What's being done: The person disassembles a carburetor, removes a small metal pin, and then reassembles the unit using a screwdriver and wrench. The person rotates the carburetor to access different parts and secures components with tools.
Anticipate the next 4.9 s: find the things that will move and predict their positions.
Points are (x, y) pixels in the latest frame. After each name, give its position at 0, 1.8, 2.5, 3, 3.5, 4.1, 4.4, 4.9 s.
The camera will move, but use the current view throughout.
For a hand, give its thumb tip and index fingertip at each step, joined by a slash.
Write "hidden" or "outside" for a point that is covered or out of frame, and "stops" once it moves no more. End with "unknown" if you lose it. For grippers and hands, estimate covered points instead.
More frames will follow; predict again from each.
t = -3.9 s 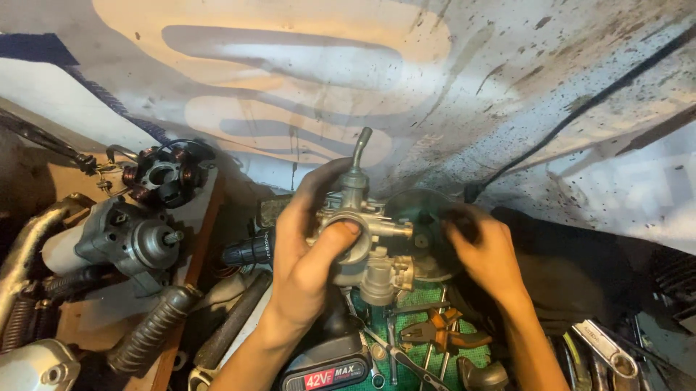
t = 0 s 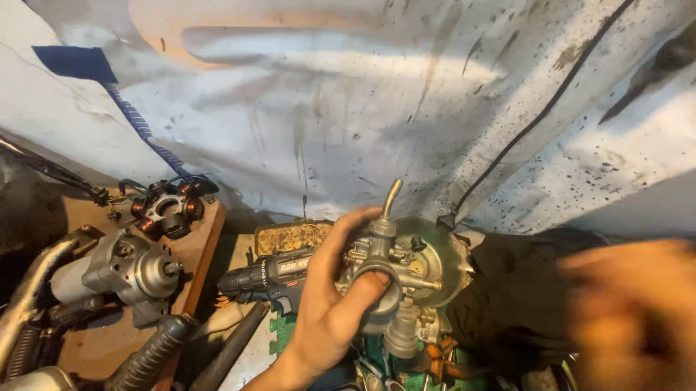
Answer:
silver carburetor with bent tube: (385, 288) (333, 249) (344, 257) (350, 249) (343, 259) (389, 276) (408, 270) (391, 276)
small metal screw: (433, 285) (371, 252) (386, 263) (390, 265) (387, 254) (436, 277) (451, 260) (434, 273)
left hand: (377, 277)/(375, 213) (326, 252)/(338, 185) (353, 267)/(354, 195) (347, 268)/(351, 194) (337, 256)/(339, 196) (364, 278)/(377, 208) (384, 270)/(384, 204) (384, 269)/(382, 213)

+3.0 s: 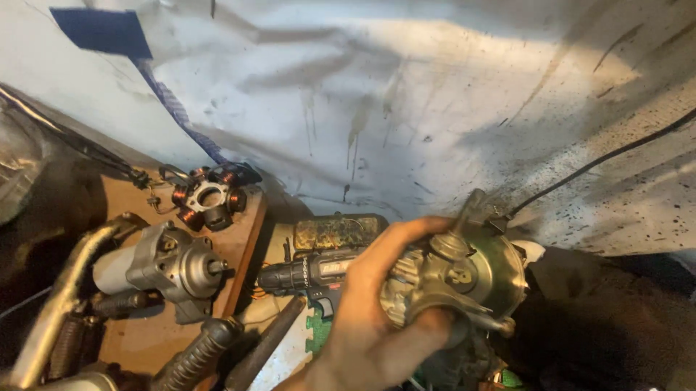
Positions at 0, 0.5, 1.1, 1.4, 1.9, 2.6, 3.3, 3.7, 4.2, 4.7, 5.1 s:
silver carburetor with bent tube: (444, 295) (429, 301) (479, 323) (501, 317) (475, 318) (474, 319) (387, 297) (413, 313) (453, 360) (462, 353) (467, 376)
small metal screw: (500, 325) (485, 302) (531, 327) (549, 307) (525, 319) (519, 311) hidden hidden hidden hidden hidden
small black round part with stem: (482, 260) (482, 260) (482, 260) (482, 260) (482, 260) (482, 260) (482, 260) (468, 260) (564, 330) (605, 324) (597, 334)
left hand: (440, 319)/(445, 226) (426, 300)/(422, 222) (462, 335)/(466, 239) (483, 323)/(472, 233) (472, 313)/(465, 242) (467, 304)/(453, 222) (372, 292)/(373, 202) (398, 303)/(406, 214) (487, 312)/(481, 278) (503, 313)/(488, 273) (489, 375)/(461, 297)

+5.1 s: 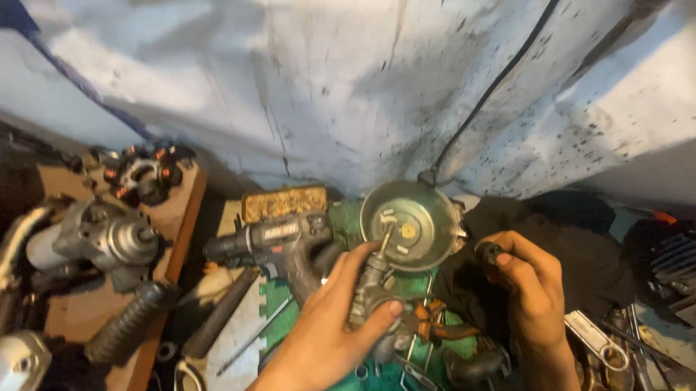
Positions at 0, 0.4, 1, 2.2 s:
silver carburetor with bent tube: (381, 313) (409, 335) (403, 341) (403, 341)
small black round part with stem: (487, 255) (464, 253) (423, 260) (358, 267)
left hand: (399, 308)/(377, 244) (418, 328)/(397, 278) (401, 286)/(391, 247) (407, 299)/(406, 255)
right hand: (503, 259)/(484, 263) (476, 256)/(467, 264) (434, 261)/(431, 267) (468, 268)/(489, 259)

